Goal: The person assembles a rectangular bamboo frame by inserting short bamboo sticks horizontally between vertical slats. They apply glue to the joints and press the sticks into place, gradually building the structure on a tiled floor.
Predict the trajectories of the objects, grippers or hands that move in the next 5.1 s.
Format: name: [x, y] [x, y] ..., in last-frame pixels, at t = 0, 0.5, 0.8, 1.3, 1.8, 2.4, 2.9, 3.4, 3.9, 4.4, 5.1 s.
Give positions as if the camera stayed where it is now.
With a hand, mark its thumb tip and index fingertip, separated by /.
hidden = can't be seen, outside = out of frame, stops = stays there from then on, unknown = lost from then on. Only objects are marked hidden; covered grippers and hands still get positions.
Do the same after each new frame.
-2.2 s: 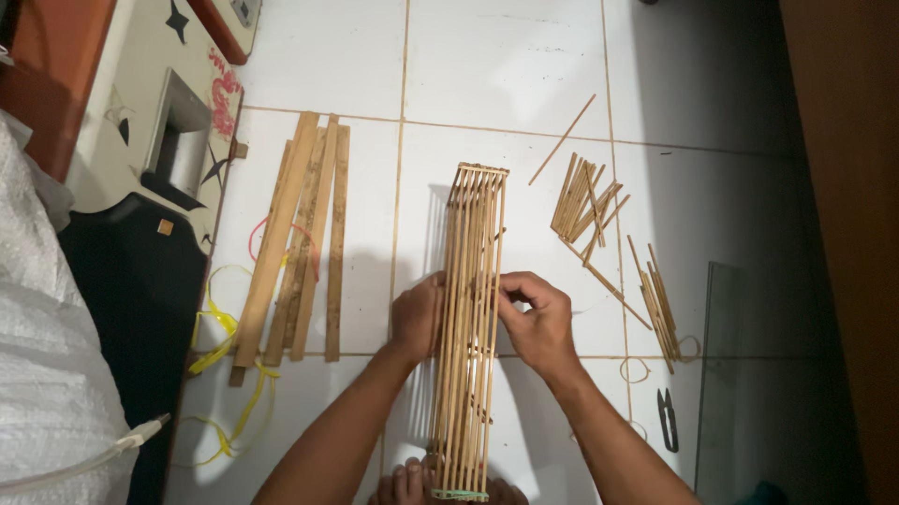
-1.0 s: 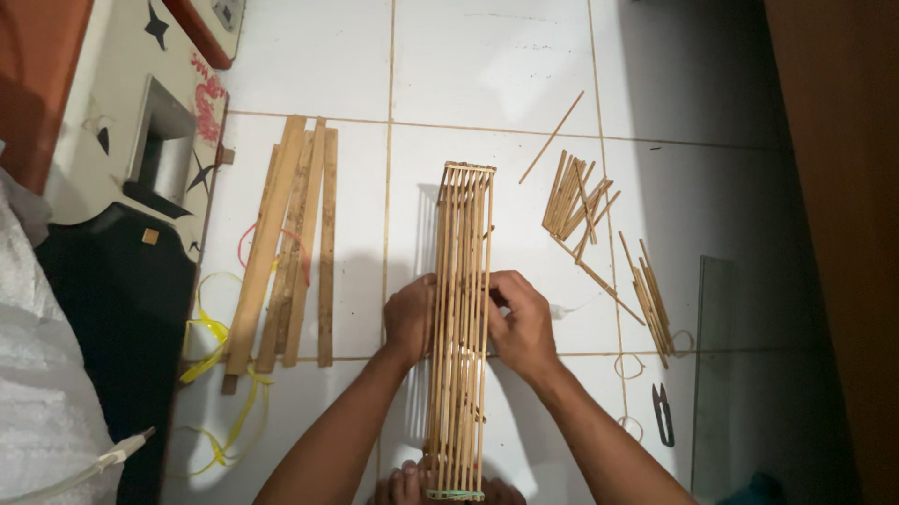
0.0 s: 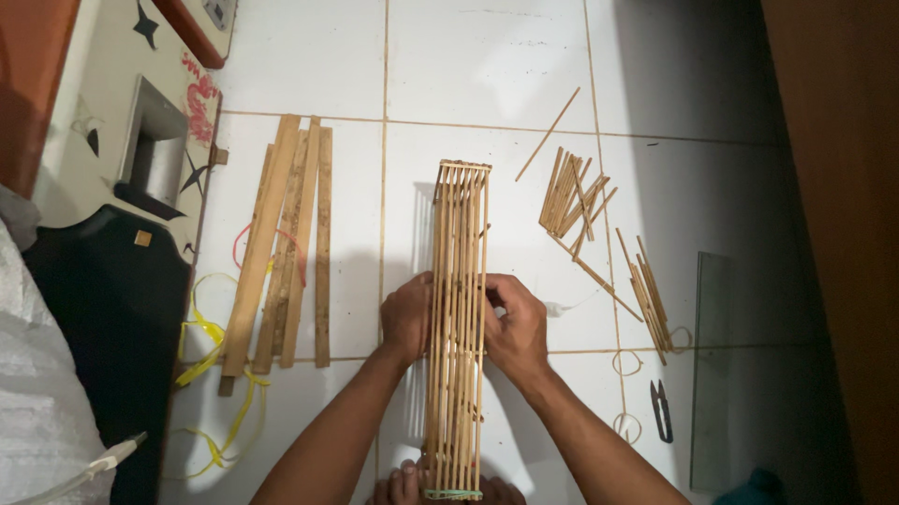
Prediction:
rectangular bamboo slat frame: [458, 328] [455, 329] [449, 329] [435, 323] [438, 327] [444, 329] [446, 330] [450, 331] [456, 336] stops
short thin bamboo stick: [611, 292] [611, 292] [611, 292] [611, 292] [611, 292] [611, 292] [611, 292] [611, 292] [611, 292] [611, 292] [596, 304]
short thin bamboo stick: [570, 252] [570, 252] [570, 252] [570, 252] [570, 252] [570, 252] [570, 252] [570, 252] [570, 252] [570, 252] [576, 274]
left hand: [435, 284]/[441, 298] [443, 285]/[441, 291] [449, 290]/[446, 283] [449, 287]/[456, 288] [448, 292]/[444, 286] [451, 295]/[447, 288] [450, 293]/[448, 287] [443, 303]/[446, 283] [457, 255]/[449, 259] [486, 279]/[476, 270] [485, 280]/[475, 271]
right hand: [472, 291]/[474, 282] [475, 298]/[483, 275] [493, 318]/[496, 291] [485, 323]/[482, 306] [474, 303]/[474, 289] [475, 302]/[472, 295] [477, 301]/[472, 297] [505, 340]/[502, 329] [546, 334]/[577, 304] [553, 339]/[569, 303] [590, 307]/[596, 292]

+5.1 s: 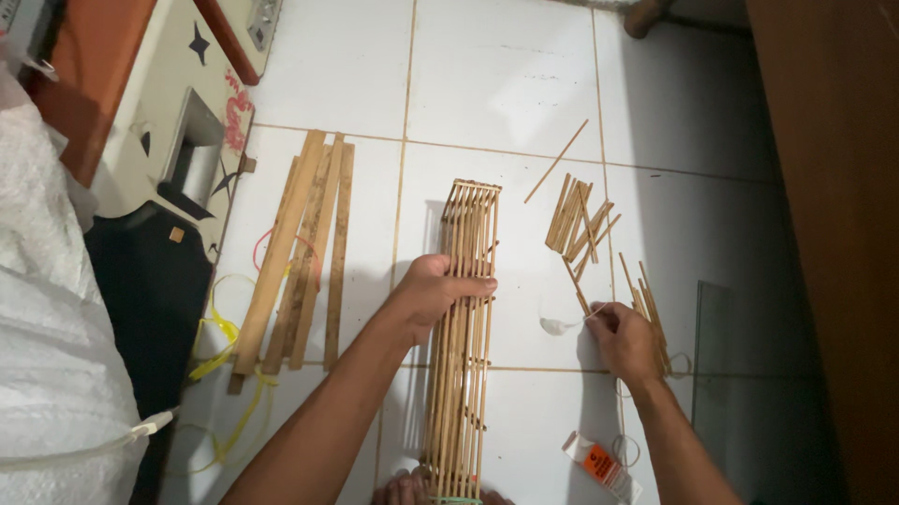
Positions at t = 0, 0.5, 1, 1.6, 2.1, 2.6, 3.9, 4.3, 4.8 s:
short thin bamboo stick: [597, 320] [597, 322] [667, 223] [513, 256] [532, 199] [535, 218] [488, 246] [484, 254] [480, 263]
short thin bamboo stick: [577, 286] [592, 332] stops
left hand: [492, 286]/[483, 279] [491, 279]/[477, 264] [558, 261]/[549, 231] [498, 193]/[502, 192] [459, 189]/[451, 180] [464, 238]/[429, 206] [455, 275]/[464, 269] [459, 266]/[469, 267] [450, 252]/[461, 264]
right hand: [590, 321]/[597, 308] [596, 328]/[602, 323] [648, 285]/[641, 273] [522, 313]/[524, 309] [613, 203]/[615, 197] [582, 193]/[588, 194] [506, 230]/[512, 226] [498, 239]/[502, 233] [518, 237]/[516, 231]

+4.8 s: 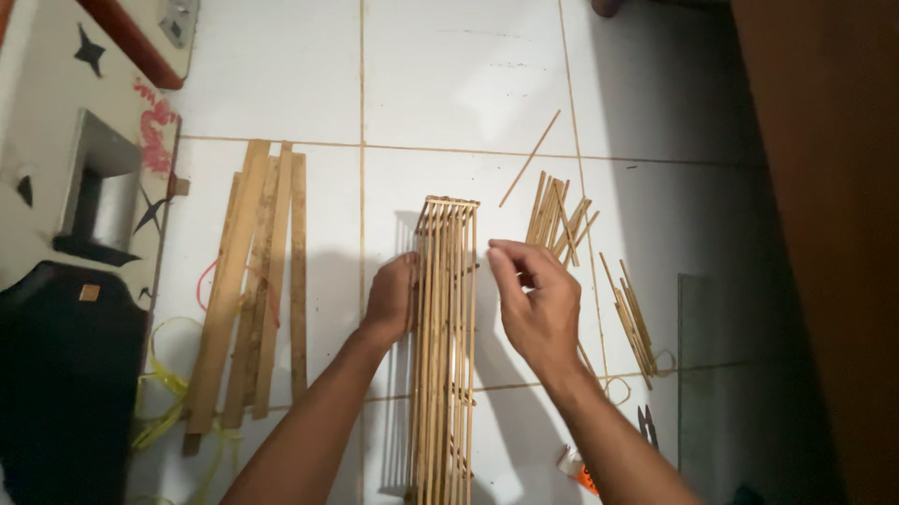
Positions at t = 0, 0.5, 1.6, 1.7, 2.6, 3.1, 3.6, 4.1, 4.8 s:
short thin bamboo stick: [452, 271] [444, 272] [451, 272] [451, 273] [448, 271] [448, 272] [452, 263] [455, 256] [464, 234]
left hand: [418, 261]/[432, 274] [439, 275]/[443, 272] [428, 271]/[424, 267] [423, 270]/[420, 273] [431, 282]/[426, 272] [438, 270]/[442, 267] [435, 277]/[427, 279] [429, 284]/[422, 287] [419, 269]/[423, 280]
right hand: [495, 256]/[492, 247] [476, 314]/[471, 307] [466, 273]/[462, 260] [467, 273]/[463, 261] [461, 268]/[461, 261] [458, 271]/[460, 255] [473, 248]/[460, 242] [463, 243]/[460, 247] [477, 233]/[470, 216]

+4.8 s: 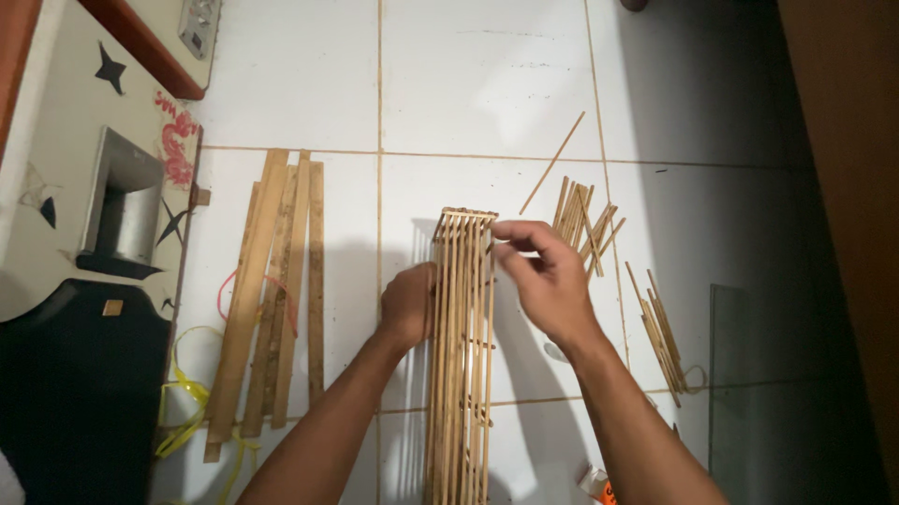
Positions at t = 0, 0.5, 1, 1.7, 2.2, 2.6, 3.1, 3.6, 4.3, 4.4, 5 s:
rectangular bamboo slat frame: [461, 365] [460, 367] [455, 369] [449, 379] [451, 388] [450, 388] [451, 385] [452, 388] [462, 392] stops
short thin bamboo stick: [486, 247] [565, 195] [627, 297] stops
short thin bamboo stick: [609, 355] [609, 355] [609, 355] [659, 397] [585, 409] stops
short thin bamboo stick: hidden hidden hidden hidden [661, 327] [643, 331] [670, 305] [721, 256] [526, 249] [512, 257] [491, 273]
left hand: [440, 280]/[444, 290] [450, 287]/[440, 291] [440, 285]/[435, 289] [426, 307]/[430, 308] [430, 328]/[431, 324] [435, 331]/[432, 326] [437, 333]/[428, 327] [416, 280]/[412, 270] [461, 287]/[447, 239] [443, 283]/[450, 238] [466, 298]/[469, 278]
right hand: [500, 248]/[493, 231] [597, 179]/[617, 177] [657, 283]/[659, 289] [614, 337]/[611, 346] [653, 351]/[668, 343] [642, 348]/[651, 345] [661, 326]/[655, 323] [681, 282]/[675, 266] [507, 269]/[512, 263] [504, 274]/[505, 268] [493, 286]/[493, 280]

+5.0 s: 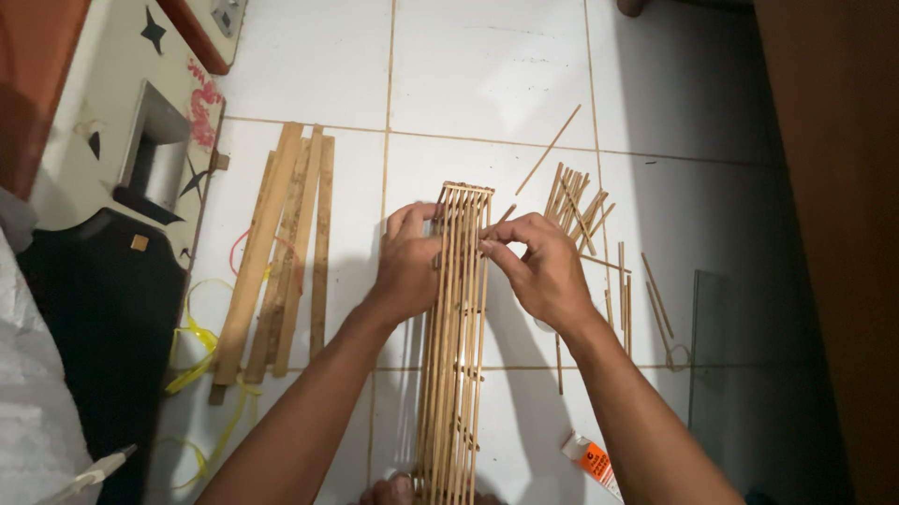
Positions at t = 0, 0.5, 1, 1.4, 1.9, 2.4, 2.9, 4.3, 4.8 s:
rectangular bamboo slat frame: [455, 345] [453, 346] [455, 345] [454, 344] [453, 344] [431, 334] [425, 338] [430, 330] [430, 328]
short thin bamboo stick: [485, 233] [478, 246] [474, 248] [474, 248] [470, 251] hidden hidden hidden hidden
left hand: [462, 262]/[465, 244] [471, 262]/[474, 233] [462, 263]/[458, 241] [469, 258]/[463, 252] [463, 263]/[469, 253] [460, 241]/[463, 241] [457, 252]/[459, 251] [447, 234]/[441, 198] [448, 232]/[441, 200]
right hand: [486, 244]/[486, 240] [495, 230]/[494, 217] [494, 235]/[499, 219] [495, 236]/[492, 223] [503, 271]/[497, 249] [472, 311]/[464, 301] [457, 281]/[471, 264] [458, 269]/[465, 260] [456, 272]/[467, 253]

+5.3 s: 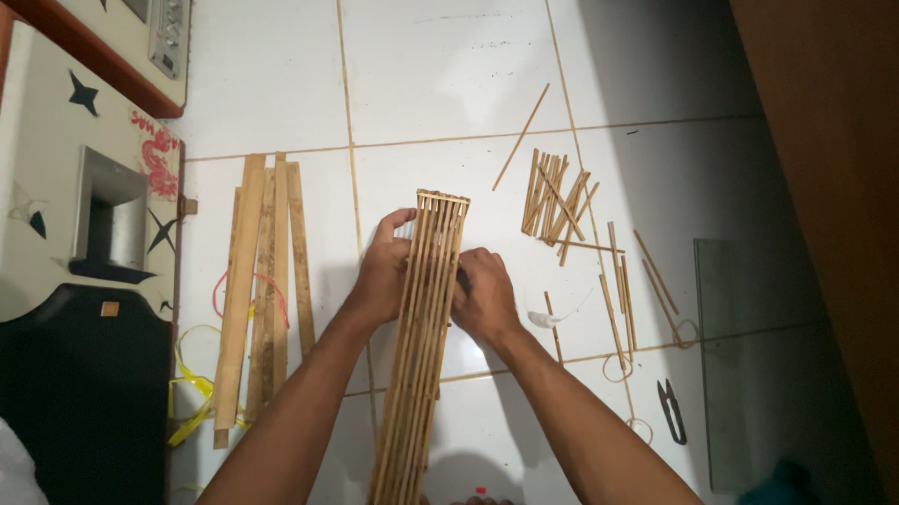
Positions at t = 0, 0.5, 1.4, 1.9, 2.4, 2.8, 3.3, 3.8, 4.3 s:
left hand: [419, 248]/[418, 217] [432, 253]/[421, 216] [457, 269]/[453, 240] [439, 255]/[437, 208] [443, 251]/[442, 205] [452, 256]/[444, 209] [457, 273]/[456, 264] [460, 273]/[455, 261] [448, 258]/[441, 210]
right hand: [442, 277]/[448, 274] [440, 283]/[448, 264] [458, 288]/[470, 288] [455, 283]/[459, 278] [485, 288]/[472, 289] [456, 294]/[471, 293] [448, 285]/[465, 294] [453, 283]/[463, 297] [457, 283]/[465, 294]

